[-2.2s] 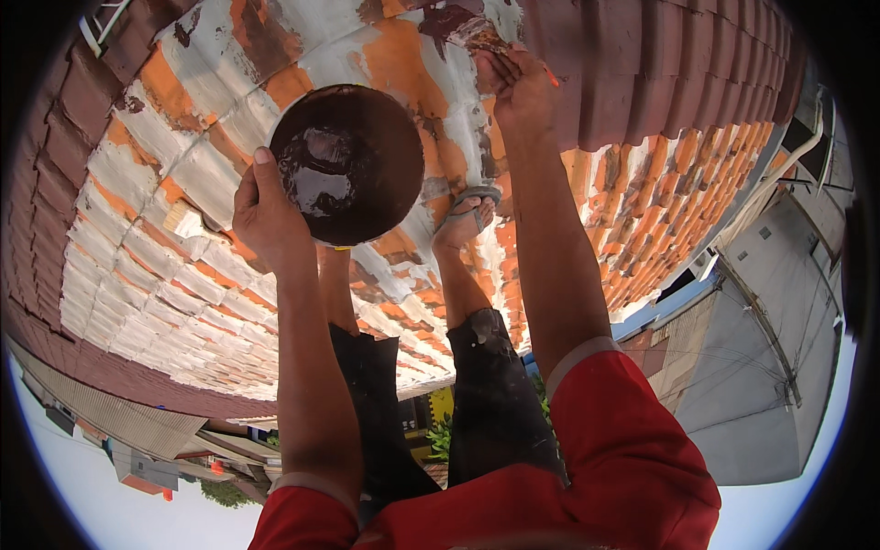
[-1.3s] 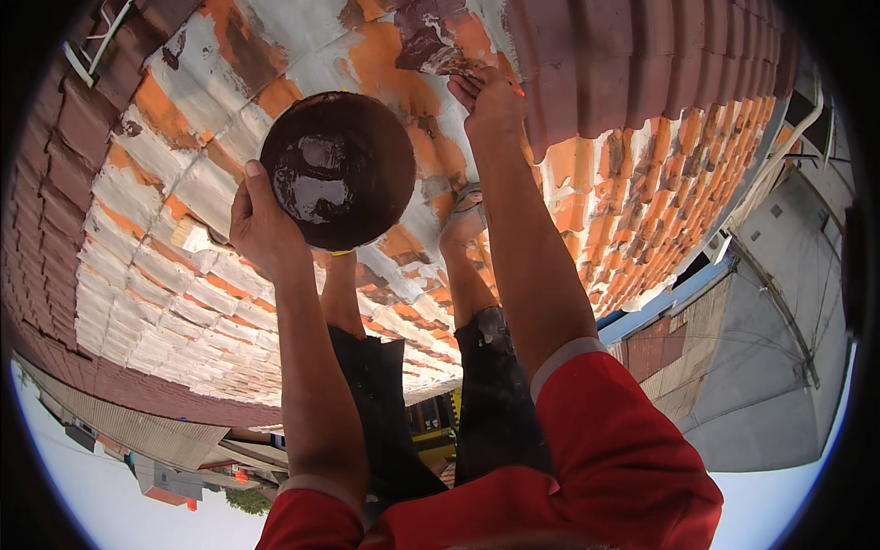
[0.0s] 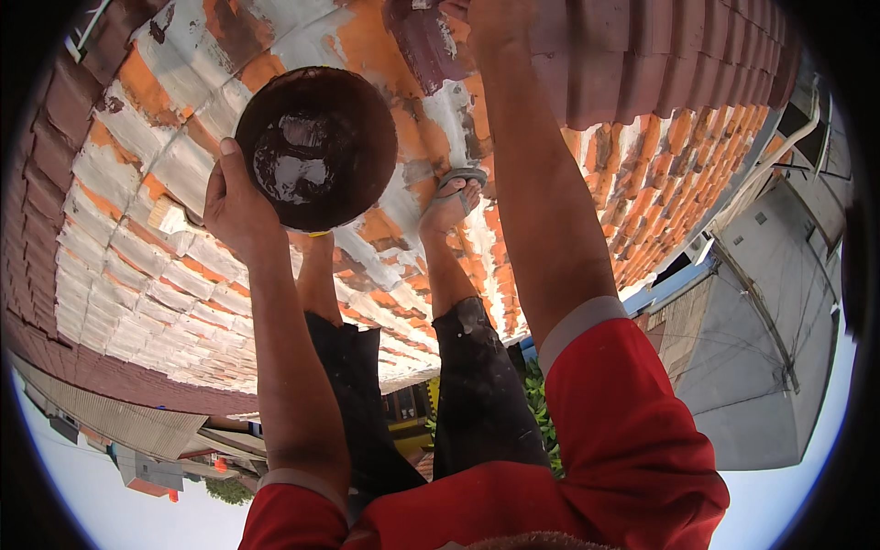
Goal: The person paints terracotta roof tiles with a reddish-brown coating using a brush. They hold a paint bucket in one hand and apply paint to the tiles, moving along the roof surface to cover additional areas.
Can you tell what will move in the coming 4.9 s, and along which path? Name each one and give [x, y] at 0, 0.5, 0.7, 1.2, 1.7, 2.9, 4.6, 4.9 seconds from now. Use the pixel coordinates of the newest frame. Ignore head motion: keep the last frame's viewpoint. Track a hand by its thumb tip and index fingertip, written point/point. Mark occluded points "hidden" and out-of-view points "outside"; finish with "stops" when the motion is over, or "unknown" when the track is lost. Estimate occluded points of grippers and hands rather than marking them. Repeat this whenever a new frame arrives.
paintbrush with orange handle: [451, 8] [458, 42] [476, 33] [439, 14] [486, 101] [379, 156] [492, 6] outside
right hand: [483, 0]/[480, 6] [471, 40]/[477, 38] [492, 43]/[495, 42] outside [495, 103]/[498, 97] [392, 163]/[385, 153] [502, 30]/[490, 18] [467, 25]/[463, 13]

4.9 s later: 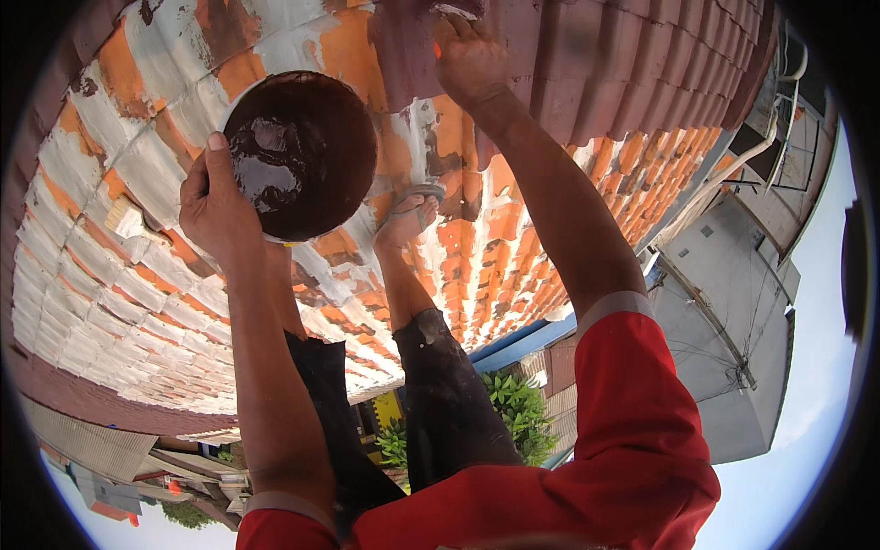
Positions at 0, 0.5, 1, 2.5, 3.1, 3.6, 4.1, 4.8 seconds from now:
paintbrush with orange handle: [451, 14] [452, 23] [447, 21] [420, 13] [459, 31] [451, 15] [464, 61] [460, 62]
left hand: [213, 133]/[227, 142] [212, 134]/[222, 146] [211, 135]/[224, 146] [203, 139]/[224, 150] stops
right hand: [447, 44]/[445, 33] [450, 32]/[454, 19] [446, 20]/[448, 2] [413, 24]/[419, 15] [458, 56]/[448, 46] [446, 35]/[446, 26] [454, 95]/[453, 87] [464, 66]/[464, 59]

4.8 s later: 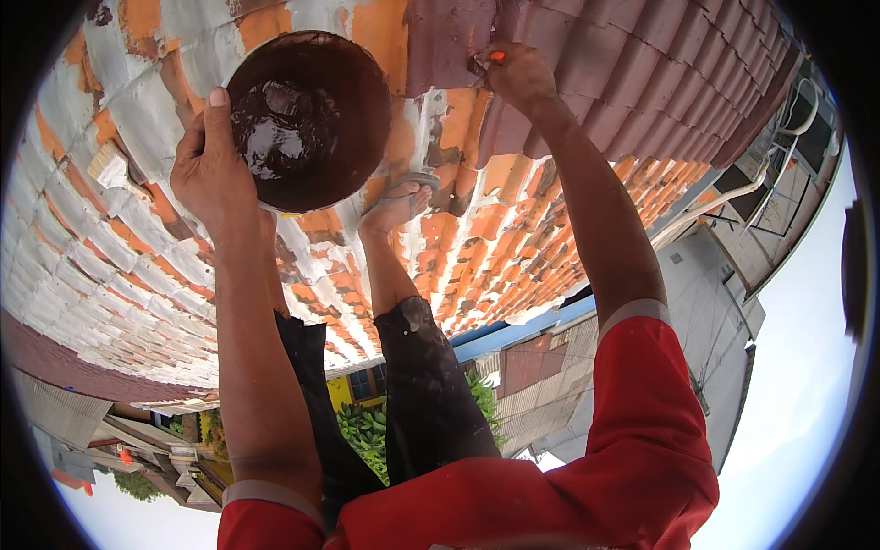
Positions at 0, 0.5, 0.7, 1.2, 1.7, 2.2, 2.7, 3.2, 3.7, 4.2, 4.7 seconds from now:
round paint bucket: [307, 122] [309, 124] [312, 126] [309, 125] [310, 122] [306, 126] [305, 141] [309, 145] [313, 154] [299, 151] [300, 150]
paintbrush with orange handle: [484, 60] [466, 105] [476, 37] [480, 123] [499, 74] [456, 160] [299, 135] [464, 171] [447, 120] [447, 119] [430, 135]
left hand: [221, 90]/[232, 103] [223, 91]/[232, 105] [222, 92]/[234, 104] [220, 91]/[232, 105] [226, 77]/[237, 91] [252, 65]/[250, 76] [248, 91]/[246, 94] [241, 113]/[245, 121] [261, 126]/[254, 131] [250, 125]/[242, 129] [247, 121]/[246, 129]
right hand: [487, 65]/[488, 58] [472, 106]/[464, 96] [483, 49]/[479, 43] [480, 128]/[480, 117] [493, 101]/[486, 85] [474, 184]/[473, 166] [304, 125]/[311, 118] [480, 190]/[479, 185] [461, 127]/[462, 126] [463, 128]/[461, 130] [446, 143]/[445, 145]

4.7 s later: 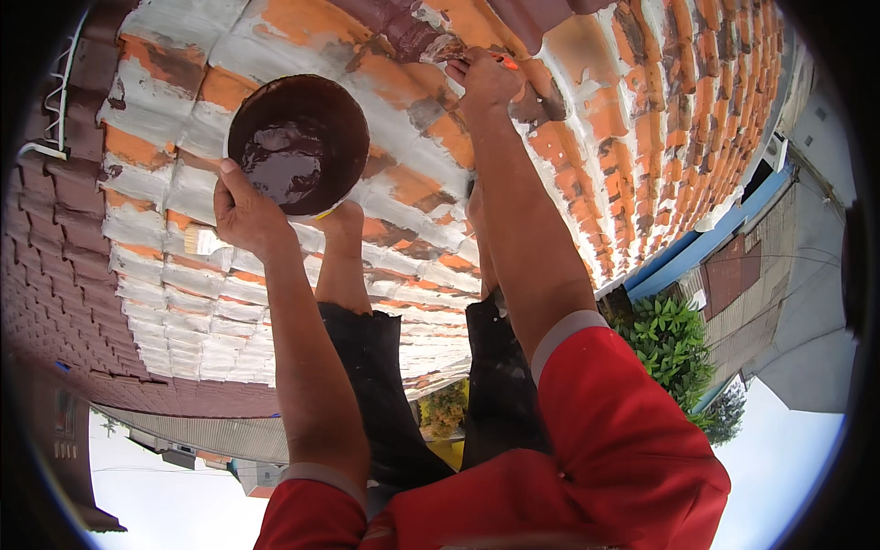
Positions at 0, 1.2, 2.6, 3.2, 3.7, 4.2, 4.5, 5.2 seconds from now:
paintbrush with orange handle: [451, 51] [506, 68] [451, 13] [457, 25] [467, 12] [442, 11] [431, 2] outside
right hand: [472, 48]/[477, 51] [506, 61]/[507, 61] [464, 14]/[472, 13] [480, 19]/[483, 19] [487, 6]/[490, 4] [440, 34]/[431, 22] [429, 17]/[426, 7] outside

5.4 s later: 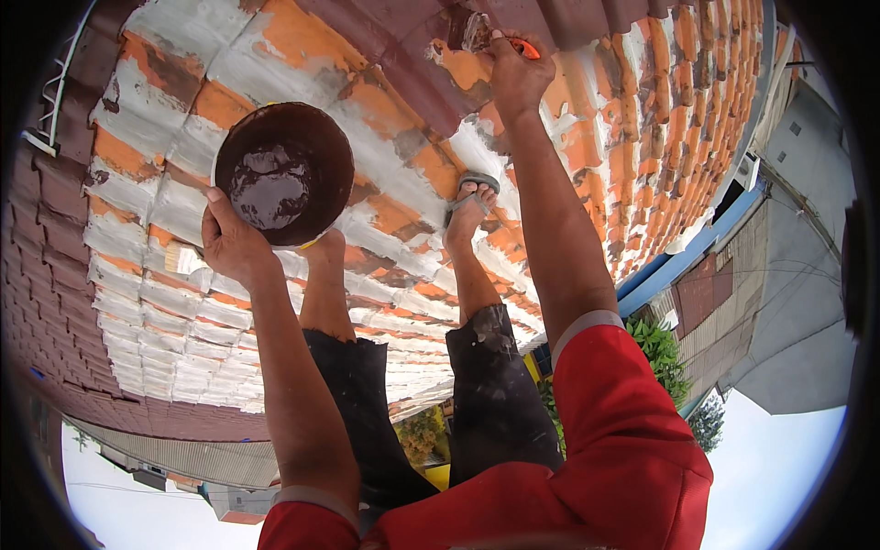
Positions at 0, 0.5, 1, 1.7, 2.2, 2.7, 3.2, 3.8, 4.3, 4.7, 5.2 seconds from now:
round paint bucket: [283, 175] [283, 175] [283, 177] [302, 180] [308, 181] stops
paintbrush with orange handle: [490, 37] [475, 47] [498, 82] [465, 59] [474, 117] [513, 124] [470, 135] [468, 84] [351, 173] [332, 173] [463, 75]
left hand: [211, 188]/[229, 188] [211, 187]/[231, 190] [212, 196]/[232, 197] [221, 195]/[240, 194] [237, 192]/[255, 195] [239, 193]/[256, 196] [237, 193]/[255, 195] [237, 191]/[255, 194] [249, 185]/[261, 190] stops
right hand: [495, 27]/[502, 28] [475, 88]/[463, 75] [504, 124]/[494, 113] [481, 90]/[467, 79] [480, 137]/[479, 130] [517, 130]/[517, 125] [473, 149]/[472, 148] [490, 90]/[490, 83] [358, 173]/[356, 170] [338, 168]/[333, 167] [482, 87]/[487, 82]

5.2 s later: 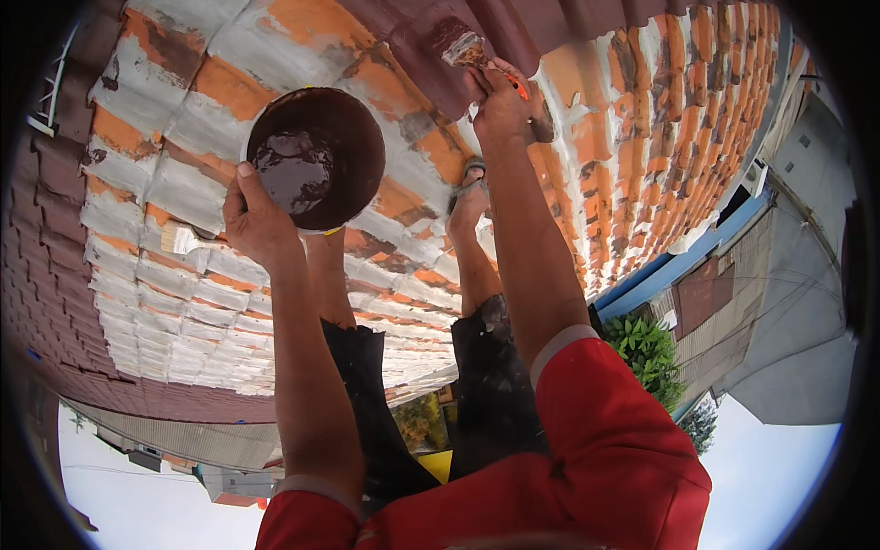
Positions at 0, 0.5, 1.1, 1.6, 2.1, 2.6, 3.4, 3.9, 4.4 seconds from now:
paintbrush with orange handle: [474, 58] [493, 81] [325, 152] [486, 61] [474, 52] [480, 48] [503, 112] [514, 138] [463, 28]
right hand: [493, 70]/[499, 66] [506, 87]/[510, 82] [327, 157]/[323, 151] [501, 71]/[508, 66] [490, 65]/[497, 62] [491, 56]/[498, 57] [510, 110]/[515, 110] [520, 135]/[526, 134] [465, 29]/[469, 30]

